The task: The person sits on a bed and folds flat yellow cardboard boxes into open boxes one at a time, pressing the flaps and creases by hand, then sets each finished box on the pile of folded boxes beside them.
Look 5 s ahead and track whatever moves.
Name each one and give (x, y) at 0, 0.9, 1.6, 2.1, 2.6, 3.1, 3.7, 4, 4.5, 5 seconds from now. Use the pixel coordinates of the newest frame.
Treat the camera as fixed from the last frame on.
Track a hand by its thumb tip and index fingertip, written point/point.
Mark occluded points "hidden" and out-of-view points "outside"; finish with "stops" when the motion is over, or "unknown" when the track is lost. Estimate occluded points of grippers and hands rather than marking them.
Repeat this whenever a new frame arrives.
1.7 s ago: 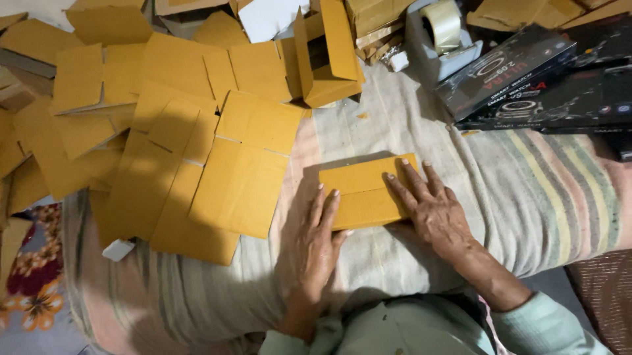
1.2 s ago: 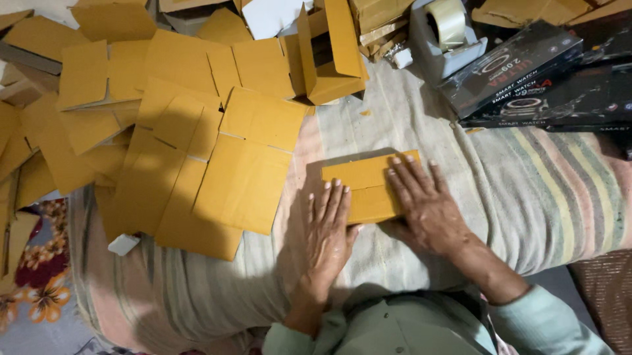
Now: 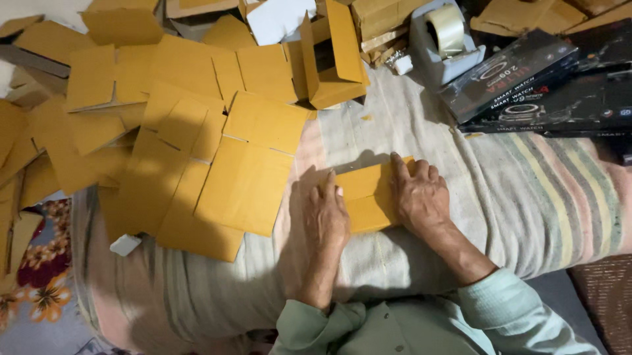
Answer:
yellow cardboard box: (371, 196) (376, 198) (374, 199) (373, 199) (371, 199) (373, 198) (376, 197) (384, 208) (377, 151) (122, 314)
left hand: (347, 192)/(329, 172) (355, 186)/(334, 174) (352, 181)/(344, 176) (350, 180)/(341, 174) (350, 182)/(338, 171) (347, 181)/(341, 175) (348, 200)/(325, 181) (345, 206)/(327, 183) (304, 211)/(294, 198) (306, 199)/(290, 186)
right hand: (385, 182)/(395, 152) (382, 183)/(404, 161) (381, 177)/(403, 164) (389, 180)/(402, 165) (387, 177)/(400, 164) (392, 171)/(400, 162) (397, 186)/(423, 160) (415, 205)/(433, 167) (420, 158)/(421, 143) (263, 299)/(244, 263)

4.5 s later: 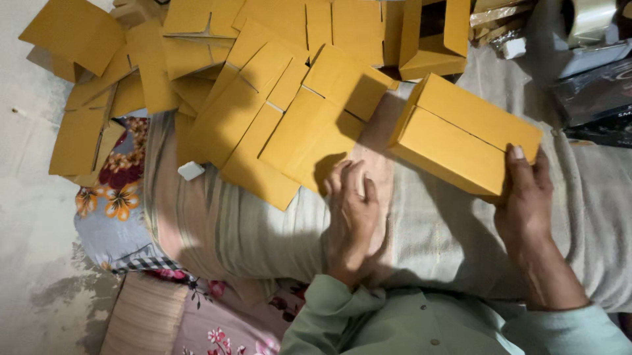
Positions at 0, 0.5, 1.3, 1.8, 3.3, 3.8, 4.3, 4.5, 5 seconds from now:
yellow cardboard box: (464, 136) (193, 228) hidden hidden hidden hidden hidden hidden hidden
yellow cardboard box: (327, 118) (327, 118) (375, 114) (467, 176) (465, 174) (461, 171) (465, 173) (464, 173) (471, 170)
left hand: (367, 181)/(360, 166) (368, 170)/(355, 153) (338, 158)/(329, 150) (389, 166)/(377, 143) (417, 189)/(409, 174) (418, 159)/(407, 110) (411, 158)/(420, 148) (416, 162)/(418, 147) (399, 153)/(404, 130)
right hand: (517, 153)/(519, 138) (316, 253)/(302, 215) (456, 212)/(467, 177) (523, 198)/(528, 185) (473, 219)/(477, 201) (516, 192)/(547, 143) (551, 156)/(523, 149) (536, 165)/(518, 149) (397, 187)/(407, 146)

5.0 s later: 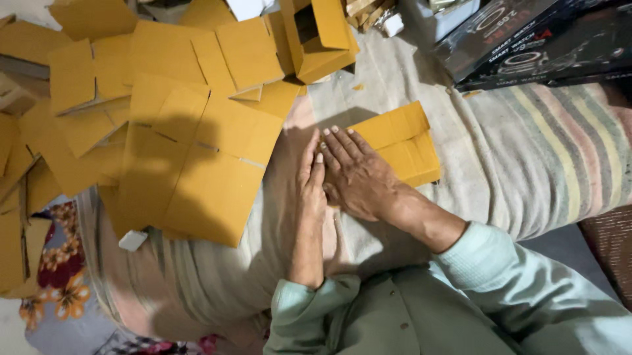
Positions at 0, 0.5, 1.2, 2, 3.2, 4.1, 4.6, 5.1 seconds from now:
yellow cardboard box: (385, 151) (376, 158) (369, 159) (365, 160) (377, 160) (379, 155) stops
left hand: (320, 155)/(318, 133) (343, 156)/(324, 132) (337, 143)/(321, 129) (392, 120)/(380, 116) (347, 133)/(345, 129) (346, 138)/(346, 124) (371, 201)/(350, 146) (362, 179)/(354, 143)
right hand: (329, 188)/(325, 146) (406, 141)/(409, 102) (412, 143)/(408, 108) (408, 143)/(410, 104) (371, 124)/(383, 128) (356, 161)/(359, 117) (389, 170)/(373, 128) (387, 169)/(373, 135)

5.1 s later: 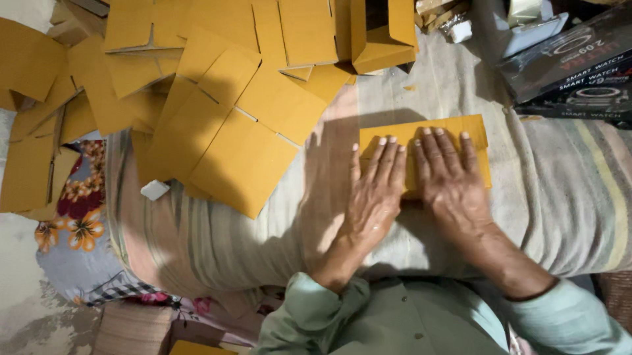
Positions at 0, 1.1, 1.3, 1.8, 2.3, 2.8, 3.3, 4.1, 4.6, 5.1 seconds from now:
yellow cardboard box: (425, 158) (420, 158) (418, 160) (424, 130) (410, 145) (408, 142) (410, 146) (423, 173) (424, 177) (426, 182)
left hand: (397, 181)/(401, 143) (382, 160)/(374, 134) (375, 156)/(370, 141) (381, 173)/(346, 126) (386, 199)/(375, 167) (373, 183)/(359, 145) (364, 183)/(358, 157) (365, 169)/(371, 150) (400, 197)/(380, 145) (386, 181)/(376, 157)
right hand: (427, 177)/(422, 139) (456, 164)/(474, 123) (465, 155)/(478, 129) (485, 182)/(498, 113) (458, 169)/(472, 145) (470, 184)/(471, 158) (452, 177)/(462, 155) (507, 147)/(473, 132) (455, 169)/(471, 146) (494, 165)/(467, 161)

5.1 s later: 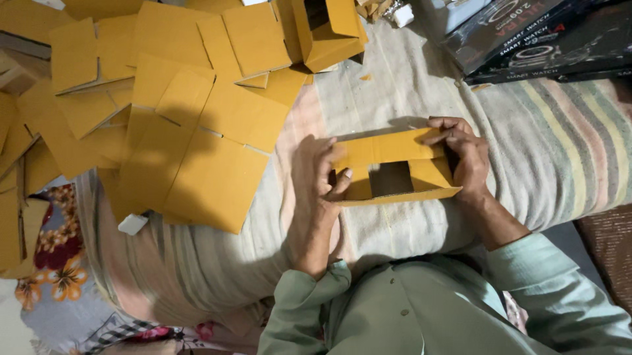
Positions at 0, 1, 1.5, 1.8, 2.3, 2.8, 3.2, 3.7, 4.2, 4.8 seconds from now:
yellow cardboard box: (394, 168) (396, 166) (388, 170) (386, 150) (392, 153) (394, 152) (388, 152) (391, 149) stops
left hand: (356, 173)/(342, 152) (300, 172)/(304, 146) (319, 162)/(312, 145) (353, 140)/(340, 120) (370, 136)/(348, 123) (377, 128)/(370, 131) (370, 123)/(365, 131) (379, 130)/(367, 125) (369, 143)/(358, 120) (374, 132)/(353, 112)
right hand: (453, 139)/(429, 140) (316, 184)/(318, 147) (413, 155)/(427, 120) (414, 127)/(432, 90) (379, 131)/(395, 102) (394, 125)/(401, 116) (388, 126)/(396, 125) (392, 127)/(399, 105) (407, 129)/(415, 94) (390, 124)/(401, 88)

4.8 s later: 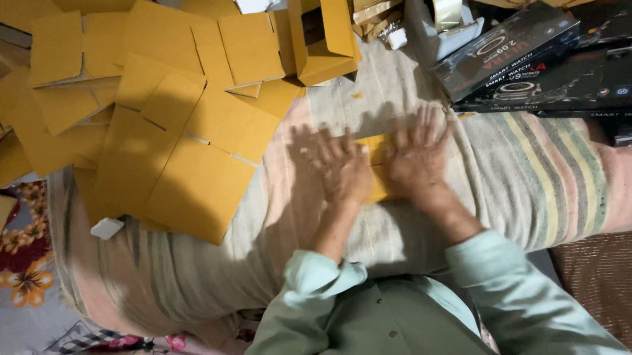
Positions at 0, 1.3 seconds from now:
yellow cardboard box: (383, 167) (372, 179)
left hand: (364, 148)/(344, 127) (357, 149)/(353, 150)
right hand: (380, 142)/(393, 108) (363, 147)/(375, 144)

